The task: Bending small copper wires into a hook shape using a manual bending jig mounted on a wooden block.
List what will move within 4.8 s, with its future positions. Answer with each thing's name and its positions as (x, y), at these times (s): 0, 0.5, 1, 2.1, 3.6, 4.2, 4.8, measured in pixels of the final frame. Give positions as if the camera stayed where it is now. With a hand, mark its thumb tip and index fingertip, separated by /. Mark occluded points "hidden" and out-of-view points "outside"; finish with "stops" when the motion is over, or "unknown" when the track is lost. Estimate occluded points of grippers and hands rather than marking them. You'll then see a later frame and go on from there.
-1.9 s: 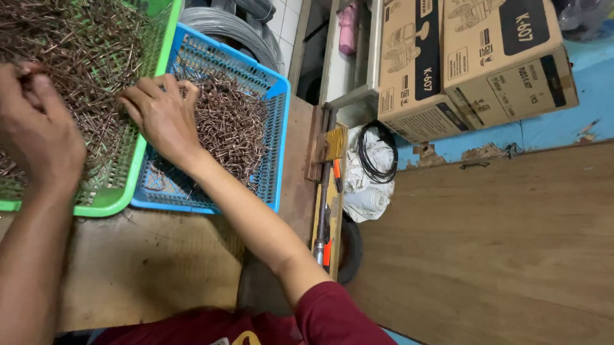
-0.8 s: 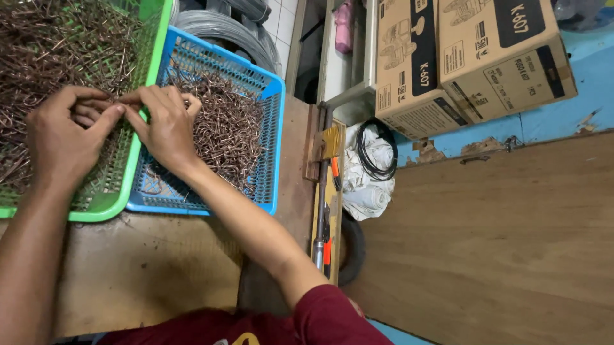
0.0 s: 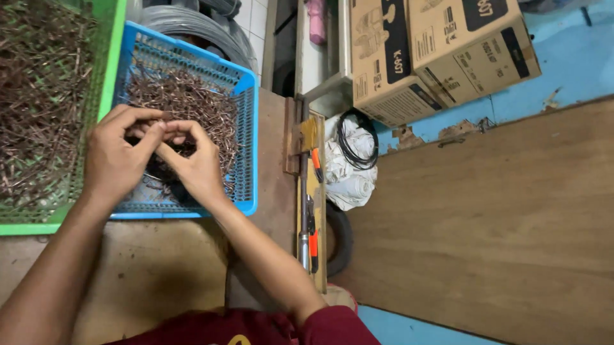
steel lever handle of bending jig: (304, 218) (304, 218) (304, 218) (304, 218) (325, 220) (323, 220) (309, 224)
small copper wire pieces: (165, 126) (246, 164) (278, 200) (282, 198) (298, 156) (295, 152) (303, 143)
left hand: (157, 126)/(163, 115) (228, 168)/(235, 154) (265, 204)/(271, 196) (277, 190)/(276, 188) (288, 153)/(287, 148) (288, 149)/(283, 144) (288, 142)/(283, 139)
right hand: (156, 140)/(165, 129) (263, 165)/(259, 161) (296, 198)/(294, 192) (313, 214)/(312, 204) (328, 248)/(335, 260) (325, 249)/(330, 258) (310, 252)/(312, 264)

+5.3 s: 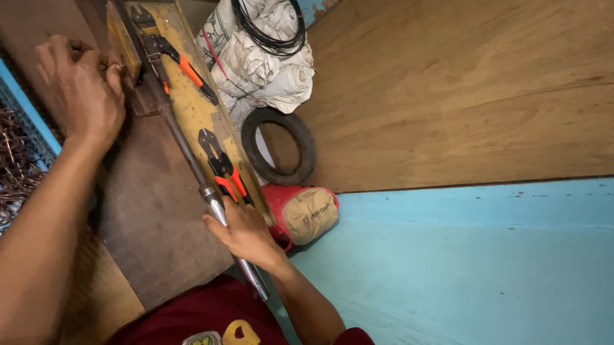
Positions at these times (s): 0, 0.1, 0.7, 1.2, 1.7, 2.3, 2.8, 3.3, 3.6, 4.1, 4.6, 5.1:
steel lever handle of bending jig: (201, 177) (199, 178) (205, 178) (205, 176) (206, 177) (202, 179) (204, 183) (206, 183) (203, 178) (213, 172) stops
small copper wire pieces: (144, 60) (142, 60) (149, 68) (146, 65) (145, 63) (138, 61) (134, 62) (131, 64) (129, 65) (140, 85) (131, 83) (122, 105)
left hand: (115, 66)/(102, 66) (113, 66)/(103, 63) (120, 70)/(113, 66) (113, 61)/(112, 65) (116, 67)/(108, 65) (118, 66)/(108, 56) (115, 56)/(106, 56) (107, 50)/(109, 37) (119, 61)/(119, 60) (129, 87)/(124, 91) (118, 77)/(118, 86) (107, 109)/(96, 117)
right hand: (205, 218)/(226, 223) (205, 217)/(224, 223) (210, 221)/(228, 215) (211, 216)/(229, 215) (209, 214)/(225, 213) (204, 211)/(216, 209) (205, 214)/(212, 199) (207, 211)/(214, 207) (206, 215)/(216, 213) (218, 208)/(231, 218) stops

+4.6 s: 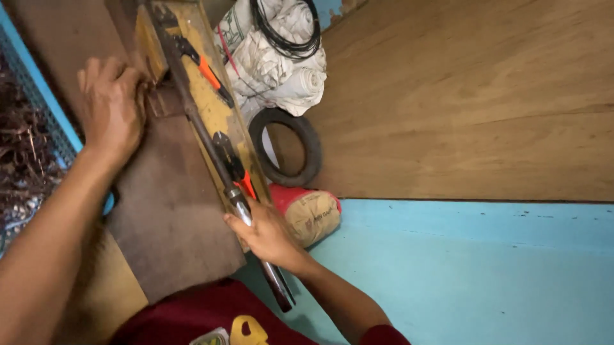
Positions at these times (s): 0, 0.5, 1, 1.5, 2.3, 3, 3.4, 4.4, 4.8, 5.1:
steel lever handle of bending jig: (226, 179) (230, 176) (221, 185) (214, 183) (209, 187) (209, 187) (209, 187) (209, 187) (218, 183) (233, 177)
small copper wire pieces: (153, 83) (144, 106) (33, 112) hidden hidden hidden hidden hidden hidden hidden
small copper wire pieces: hidden hidden hidden hidden hidden hidden hidden (48, 156) (149, 124) (138, 116)
left hand: (142, 78)/(140, 86) (130, 110)/(119, 117) (15, 132)/(15, 127) outside outside outside outside (14, 159)/(6, 168) (133, 132)/(118, 133) (127, 118)/(114, 121)
right hand: (227, 216)/(241, 224) (231, 214)/(246, 222) (219, 218)/(237, 217) (212, 221)/(227, 219) (208, 219)/(226, 190) outside outside (85, 144)/(76, 131) (214, 229)/(233, 191) (238, 224)/(242, 210)

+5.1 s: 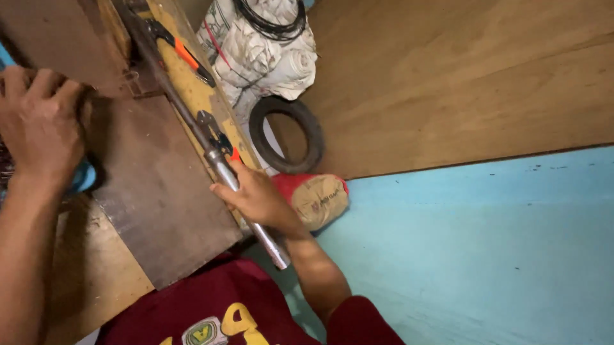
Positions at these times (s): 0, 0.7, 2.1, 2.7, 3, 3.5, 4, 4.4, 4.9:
steel lever handle of bending jig: (205, 143) (205, 142) (198, 155) (200, 157) (199, 161) (198, 160) (205, 166) (207, 169) (203, 155)
small copper wire pieces: (104, 91) (134, 67) (142, 49) (145, 48) (141, 43) hidden hidden hidden (126, 64)
left hand: (92, 93)/(80, 97) (103, 70)/(108, 69) (108, 59)/(108, 45) (117, 52)/(109, 56) (116, 54)/(106, 52) (110, 48)/(97, 51) (106, 41)/(107, 24) (85, 51)/(107, 31) (120, 49)/(111, 35)
right hand: (213, 188)/(220, 177) (214, 184)/(215, 178) (207, 200)/(221, 194) (208, 197)/(220, 192) (206, 198)/(220, 194) (204, 194)/(217, 165) (207, 198)/(217, 191) (208, 197)/(216, 189) (210, 198)/(225, 188)

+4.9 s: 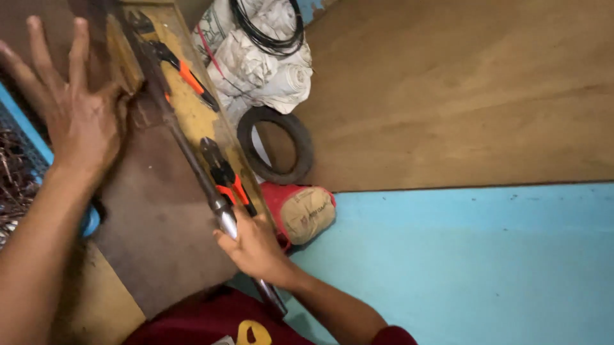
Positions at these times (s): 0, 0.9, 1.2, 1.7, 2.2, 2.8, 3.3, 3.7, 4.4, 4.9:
small copper wire pieces: (134, 94) (156, 145) (18, 150) hidden hidden hidden hidden hidden hidden hidden
left hand: (131, 80)/(121, 64) (146, 150)/(132, 154) outside outside outside outside outside outside outside outside
right hand: (216, 234)/(230, 222) (216, 233)/(218, 217) (214, 233)/(230, 225) (208, 228)/(220, 222) (209, 221)/(221, 207) (212, 220)/(220, 212) (134, 230)/(143, 191) outside outside outside

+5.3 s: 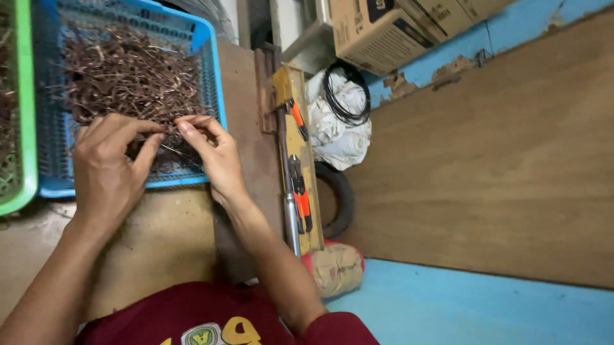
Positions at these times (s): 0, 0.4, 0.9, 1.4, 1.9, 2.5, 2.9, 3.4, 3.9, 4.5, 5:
steel lever handle of bending jig: (287, 182) (287, 182) (286, 184) (313, 174) (314, 173) (306, 176) (296, 183) (293, 183) (299, 180) (300, 181) (295, 184)
small copper wire pieces: (173, 127) (246, 147) (252, 137) (253, 122) (270, 112) (269, 103) (272, 104) (276, 103) stops
left hand: (159, 135)/(160, 130) (224, 156)/(223, 154) (243, 138)/(238, 133) (244, 118)/(242, 117) (261, 114)/(256, 111) (261, 103)/(255, 104) (262, 103)/(257, 101) (265, 102)/(261, 98) stops
right hand: (183, 127)/(179, 122) (237, 149)/(236, 148) (286, 200)/(298, 192) (312, 189)/(315, 195) (314, 188)/(315, 191) (304, 192)/(309, 196) (296, 195)/(298, 195) (290, 195)/(297, 203) stops

